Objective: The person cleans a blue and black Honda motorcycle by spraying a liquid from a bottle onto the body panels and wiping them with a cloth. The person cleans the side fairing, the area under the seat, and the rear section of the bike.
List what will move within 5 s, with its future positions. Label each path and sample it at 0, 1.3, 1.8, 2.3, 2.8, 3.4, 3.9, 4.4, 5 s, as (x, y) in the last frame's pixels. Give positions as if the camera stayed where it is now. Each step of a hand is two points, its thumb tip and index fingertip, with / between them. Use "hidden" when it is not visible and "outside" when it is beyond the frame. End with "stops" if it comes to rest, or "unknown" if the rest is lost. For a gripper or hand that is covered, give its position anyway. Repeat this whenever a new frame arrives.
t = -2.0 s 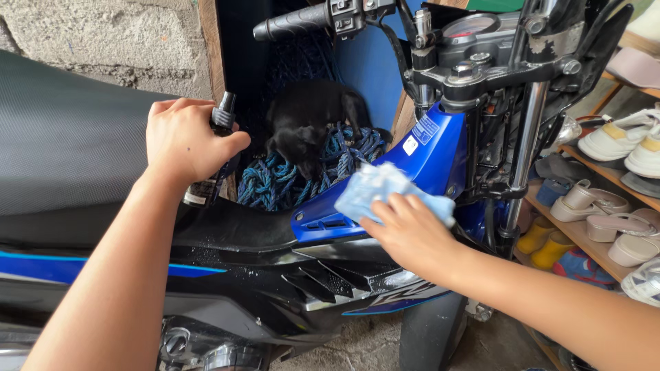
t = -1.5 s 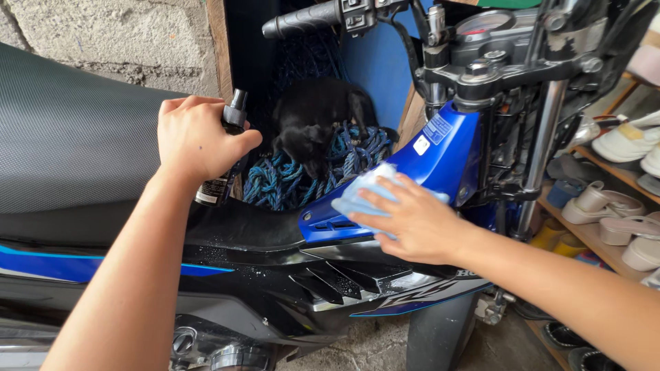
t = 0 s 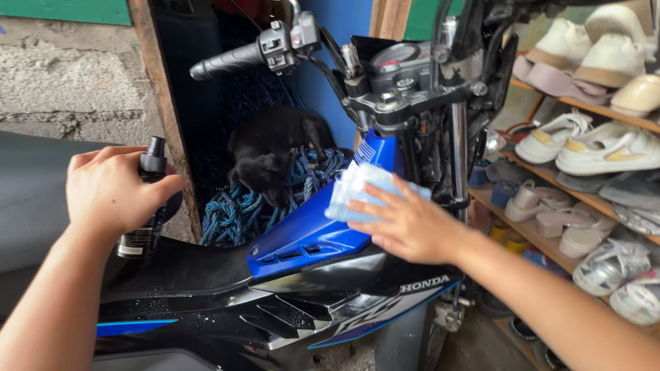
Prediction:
black spray bottle: (145, 201) (186, 196) (204, 199) (140, 262) (51, 366) (35, 364) outside (47, 255) (43, 242)
light blue cloth: (369, 196) (348, 208) (313, 236) (342, 230) (240, 248) (110, 302) (221, 240) (197, 245) (101, 287)
left hand: (177, 182)/(157, 183) (206, 214)/(171, 188) (219, 219)/(190, 200) (162, 274)/(147, 245) (75, 363)/(49, 355) (65, 359)/(39, 358) (7, 359)/outside (84, 227)/(86, 214) (80, 215)/(90, 211)
right hand: (377, 239)/(351, 224) (353, 254)/(327, 240) (319, 264)/(284, 262) (347, 262)/(318, 255) (214, 248)/(215, 232) (97, 352)/(55, 334) (224, 247)/(233, 230) (207, 190)/(178, 184) (60, 340)/(76, 287)

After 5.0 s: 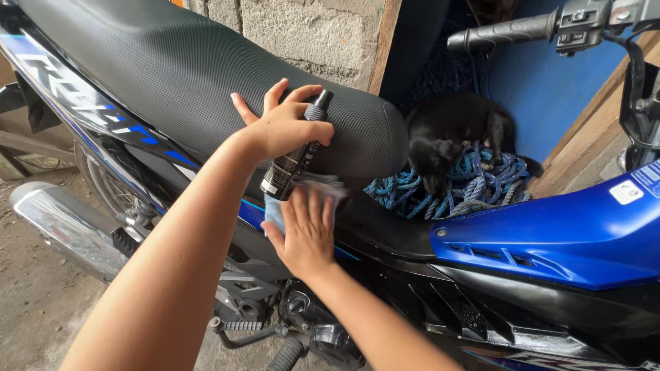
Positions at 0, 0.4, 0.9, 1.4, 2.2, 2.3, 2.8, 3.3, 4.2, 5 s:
black spray bottle: (296, 151) (297, 151) (299, 153) (295, 150) (299, 143) (299, 142) (295, 142) (297, 139) (297, 137) (291, 138)
light blue cloth: (301, 201) (240, 204) (301, 206) (288, 214) (343, 223) (375, 232) (440, 256) (407, 247) (460, 252) (523, 243)
left hand: (329, 141)/(325, 141) (331, 138)/(326, 134) (332, 136)/(324, 134) (330, 135)/(322, 127) (333, 134)/(322, 123) (330, 134)/(322, 126) (330, 133)/(321, 113) (333, 130)/(325, 108) (331, 127)/(324, 118) (328, 132)/(318, 119)
right hand: (266, 226)/(287, 193) (244, 229)/(228, 190) (310, 240)/(291, 208) (323, 270)/(316, 241) (309, 262)/(292, 232) (339, 269)/(326, 238) (396, 263)/(394, 249) (365, 238)/(358, 227) (403, 253)/(402, 250) (455, 239)/(444, 233)

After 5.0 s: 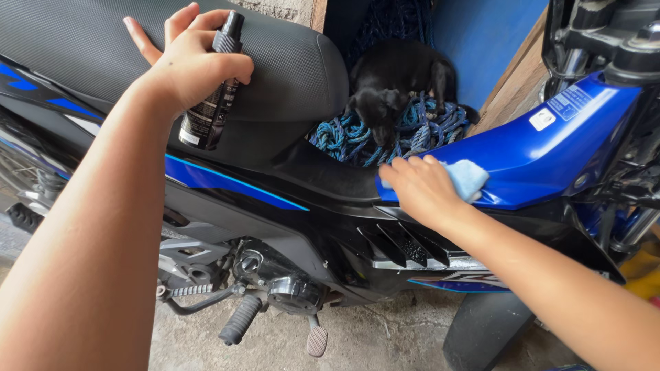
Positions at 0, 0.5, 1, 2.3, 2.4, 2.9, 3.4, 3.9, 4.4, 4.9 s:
black spray bottle: (211, 91) (213, 90) (215, 92) (222, 102) (254, 101) (283, 121) (279, 130) (287, 132) stops
light blue cloth: (459, 179) (446, 178) (438, 178) (462, 177) (460, 169) (443, 166) (461, 174) (485, 186) (484, 201) (493, 203)
left hand: (250, 79)/(242, 68) (250, 75)/(243, 42) (255, 78)/(244, 58) (255, 84)/(240, 79) (289, 97)/(265, 74) (301, 140)/(285, 118) (295, 150)/(283, 123) (302, 143)/(288, 129) stops
right hand: (398, 184)/(389, 179) (402, 184)/(393, 175) (395, 178)/(396, 174) (427, 195)/(416, 185) (422, 190)/(411, 181) (407, 178)/(404, 173) (423, 192)/(412, 180) (441, 194)/(430, 174) (450, 200)/(447, 181) (455, 201)/(459, 184)

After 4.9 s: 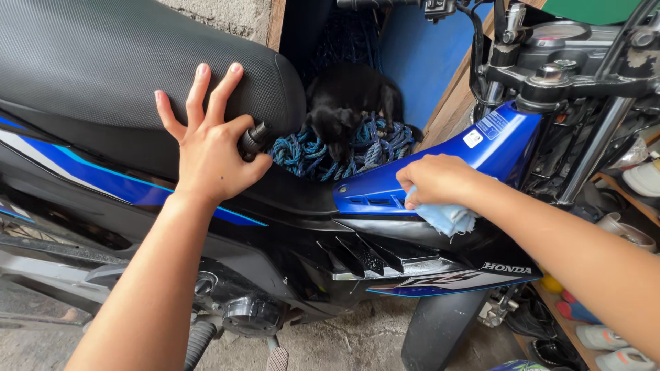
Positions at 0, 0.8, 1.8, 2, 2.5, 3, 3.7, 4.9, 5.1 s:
black spray bottle: (252, 142) (246, 142) (223, 137) (214, 140) (271, 145) (363, 181) stops
light blue cloth: (443, 211) (458, 215) (473, 215) (525, 228) (517, 235) (481, 214) (462, 159) (501, 159) (583, 124)
left hand: (267, 158)/(255, 139) (261, 161)/(247, 140) (235, 156)/(225, 127) (228, 156)/(216, 132) (292, 155)/(276, 131) (376, 193)/(364, 181) (378, 190)/(366, 182) (376, 189)/(361, 185) (375, 188)/(359, 185)
right hand: (410, 210)/(414, 195) (428, 260)/(403, 224) (444, 234)/(435, 214) (511, 246)/(507, 215) (482, 238)/(483, 211) (451, 233)/(446, 213) (440, 181)/(427, 159) (514, 170)/(512, 152) (593, 136)/(611, 115)

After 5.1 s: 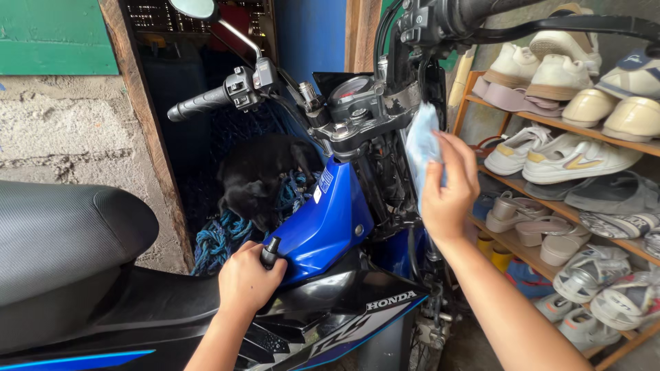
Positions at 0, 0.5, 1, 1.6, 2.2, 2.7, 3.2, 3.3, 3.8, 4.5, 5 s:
light blue cloth: (423, 153) (390, 214) (374, 172) (375, 179) (379, 188) (371, 171) (349, 179) (351, 180) (396, 183) (365, 157) (372, 225)
right hand: (435, 160)/(438, 141) (382, 216)/(380, 205) (362, 173)/(368, 171) (368, 184)/(368, 179) (376, 200)/(373, 198) (370, 179)/(367, 169) (327, 195)/(319, 182) (312, 196)/(309, 187) (392, 169)/(387, 157) (365, 169)/(353, 156) (372, 206)/(358, 183)

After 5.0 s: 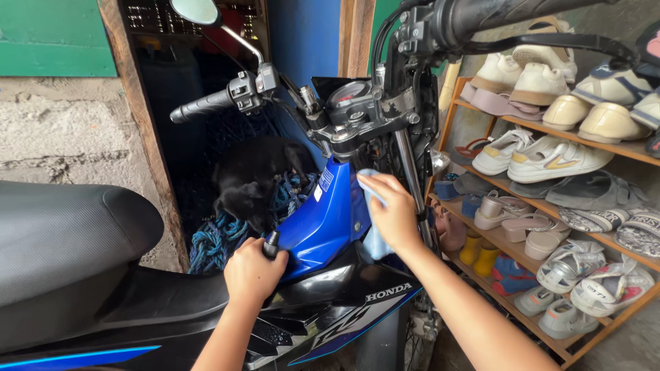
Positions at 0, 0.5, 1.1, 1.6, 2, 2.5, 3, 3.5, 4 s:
black spray bottle: (269, 247) (284, 301) (266, 301) (246, 276) (243, 277) (249, 277) stops
light blue cloth: (374, 214) (361, 233) (356, 268) (330, 326) (315, 337) (428, 276) (287, 357) (417, 281) (346, 309)
left hand: (282, 252)/(269, 255) (296, 262)/(305, 259) (281, 266)/(280, 263) (273, 285)/(249, 271) (273, 284)/(249, 272) (279, 286)/(253, 276) (274, 277)/(251, 276) (276, 282)/(251, 272) (276, 280)/(250, 265)
right hand: (374, 197)/(361, 175) (367, 231)/(360, 204) (370, 298)/(345, 280) (332, 356)/(318, 336) (327, 356)/(308, 341) (425, 303)/(404, 300) outside/(274, 370) (425, 311)/(403, 302) (344, 329)/(319, 306)

